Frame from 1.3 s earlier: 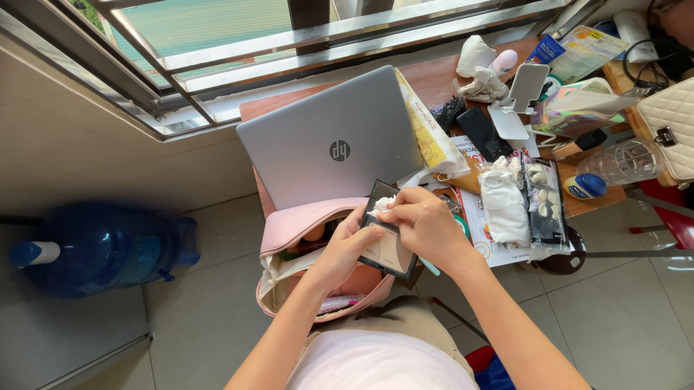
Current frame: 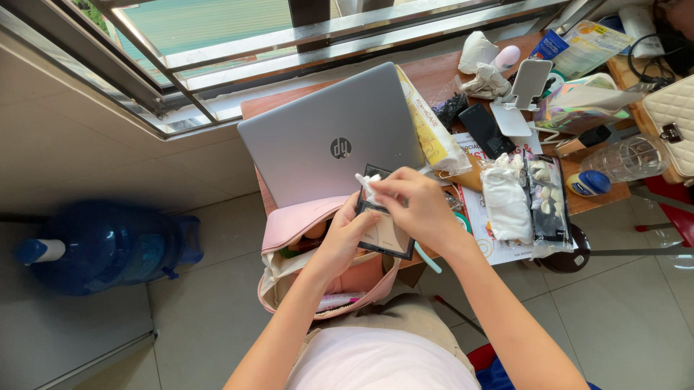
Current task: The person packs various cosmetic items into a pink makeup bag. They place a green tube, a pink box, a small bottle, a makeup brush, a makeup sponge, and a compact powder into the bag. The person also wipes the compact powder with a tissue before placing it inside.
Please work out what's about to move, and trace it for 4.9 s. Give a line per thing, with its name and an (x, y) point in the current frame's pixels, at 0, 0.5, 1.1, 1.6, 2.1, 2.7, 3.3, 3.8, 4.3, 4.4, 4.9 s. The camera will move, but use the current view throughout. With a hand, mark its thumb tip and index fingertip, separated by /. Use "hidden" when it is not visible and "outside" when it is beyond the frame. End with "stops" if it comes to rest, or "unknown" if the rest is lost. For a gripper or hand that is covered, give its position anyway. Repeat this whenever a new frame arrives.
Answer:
small crumpled white tissue: (369, 185) (361, 172) (387, 186) (413, 191) (434, 188) (409, 210) (367, 202) (399, 210) (423, 210) (411, 202) (411, 211)
left hand: (375, 212)/(380, 190) (373, 210)/(376, 192) (375, 218)/(378, 197) (370, 216)/(374, 199) (370, 215)/(375, 195) (368, 214)/(372, 192) (381, 224)/(387, 200) (381, 225)/(387, 202) (378, 227)/(386, 204) (380, 227)/(388, 205) (367, 222)/(374, 201)
right hand: (380, 199)/(373, 184) (371, 185)/(360, 173) (394, 191)/(385, 185) (422, 194)/(414, 188) (435, 181)/(437, 174) (417, 210)/(407, 205) (384, 206)/(366, 200) (413, 216)/(394, 213) (449, 211)/(431, 205) (428, 202)/(419, 190) (425, 214)/(418, 205)

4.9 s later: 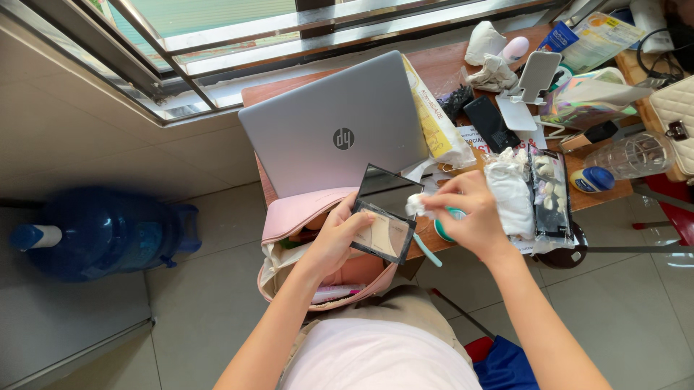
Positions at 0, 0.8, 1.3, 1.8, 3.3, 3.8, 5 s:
small crumpled white tissue: (416, 205) (445, 180) stops
left hand: (371, 215)/(378, 194) (369, 210)/(374, 190) (371, 210)/(374, 185) (372, 212)/(373, 184) (378, 212)/(380, 186) (361, 199)/(374, 181) (359, 197)/(375, 178)
right hand: (430, 209)/(423, 200) (414, 214)/(413, 195) (412, 212)/(414, 191) (400, 216)/(402, 207) (393, 209)/(392, 199) (417, 202)/(415, 194) (443, 184)/(442, 166)

